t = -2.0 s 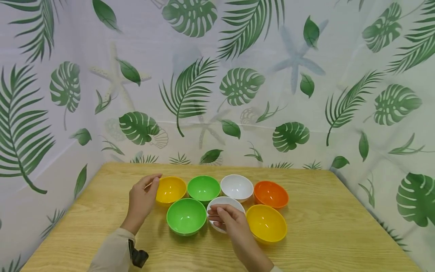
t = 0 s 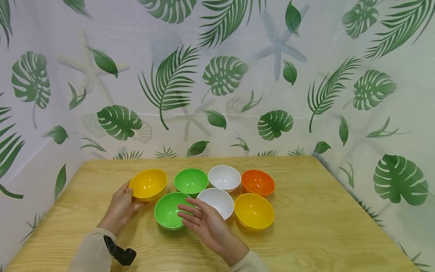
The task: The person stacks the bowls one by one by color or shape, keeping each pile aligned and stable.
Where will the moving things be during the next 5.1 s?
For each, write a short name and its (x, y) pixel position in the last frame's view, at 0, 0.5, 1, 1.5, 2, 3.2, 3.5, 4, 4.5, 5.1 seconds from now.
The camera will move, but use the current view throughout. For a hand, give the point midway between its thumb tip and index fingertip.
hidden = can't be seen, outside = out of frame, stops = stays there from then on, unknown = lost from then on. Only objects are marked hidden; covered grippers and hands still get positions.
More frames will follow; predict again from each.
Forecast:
yellow plastic bowl: (148, 185) (153, 185) (158, 180) (167, 183) (174, 186) (197, 192) (203, 195) (208, 205) (210, 214) (214, 231)
left hand: (145, 180) (149, 176) (154, 171) (161, 173) (168, 175) (192, 187) (197, 189) (202, 197) (206, 206) (209, 222)
right hand: (201, 193) (203, 189) (203, 187) (205, 185) (205, 183) (217, 189) (223, 191) (227, 199) (229, 208) (235, 222)

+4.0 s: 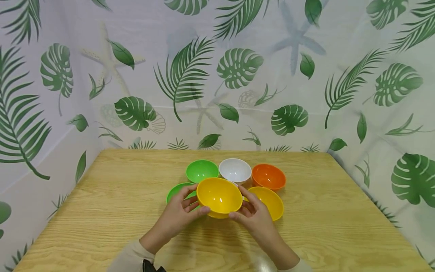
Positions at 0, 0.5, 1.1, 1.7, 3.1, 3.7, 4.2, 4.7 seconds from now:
yellow plastic bowl: (220, 197) (221, 206) (226, 222) (227, 234) (226, 237) (227, 237) (228, 240) (228, 240)
left hand: (214, 190) (218, 198) (220, 213) (222, 224) (222, 228) (221, 226) (236, 205) (246, 195)
right hand: (238, 193) (240, 201) (245, 215) (245, 226) (243, 227) (244, 226) (250, 218) (272, 202)

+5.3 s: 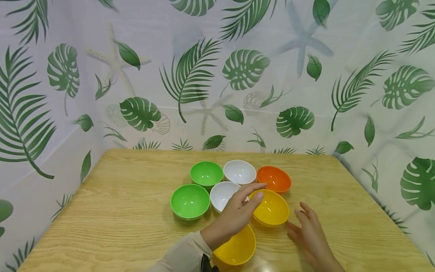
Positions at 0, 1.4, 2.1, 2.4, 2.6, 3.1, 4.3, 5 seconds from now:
left hand: (268, 183) (270, 188) (265, 187) (263, 186) (262, 186) (255, 183) (256, 188) (253, 194)
right hand: (299, 199) (287, 204) (288, 208) (290, 208) (291, 208) (290, 206) (282, 202) (276, 201)

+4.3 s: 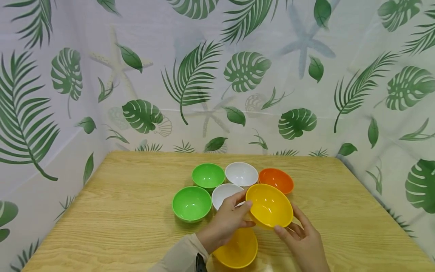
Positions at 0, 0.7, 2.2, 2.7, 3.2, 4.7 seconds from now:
yellow plastic bowl: (269, 206) (265, 207) (240, 229) (236, 234) (234, 238) (233, 240)
left hand: (257, 190) (255, 197) (233, 218) (230, 222) (230, 227) (230, 230)
right hand: (284, 204) (278, 204) (254, 222) (251, 226) (248, 229) (248, 232)

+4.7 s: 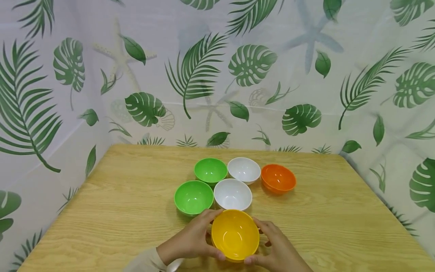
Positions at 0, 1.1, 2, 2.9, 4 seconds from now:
left hand: (233, 225) (232, 224) (231, 222) (237, 197) (260, 174)
right hand: (250, 227) (251, 227) (252, 223) (273, 202) (305, 180)

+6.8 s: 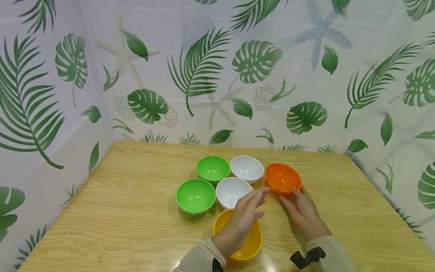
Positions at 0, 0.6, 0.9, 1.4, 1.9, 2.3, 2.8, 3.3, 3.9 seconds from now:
orange plastic bowl: (283, 179) (287, 175) (286, 177) (281, 178) (274, 182) (267, 186) (262, 190) (256, 190) (254, 193)
left hand: (268, 185) (261, 181) (259, 180) (254, 180) (250, 178) (250, 174) (247, 172) (242, 172) (243, 176)
right hand: (295, 180) (301, 178) (301, 178) (295, 178) (289, 181) (285, 186) (281, 188) (274, 191) (271, 191)

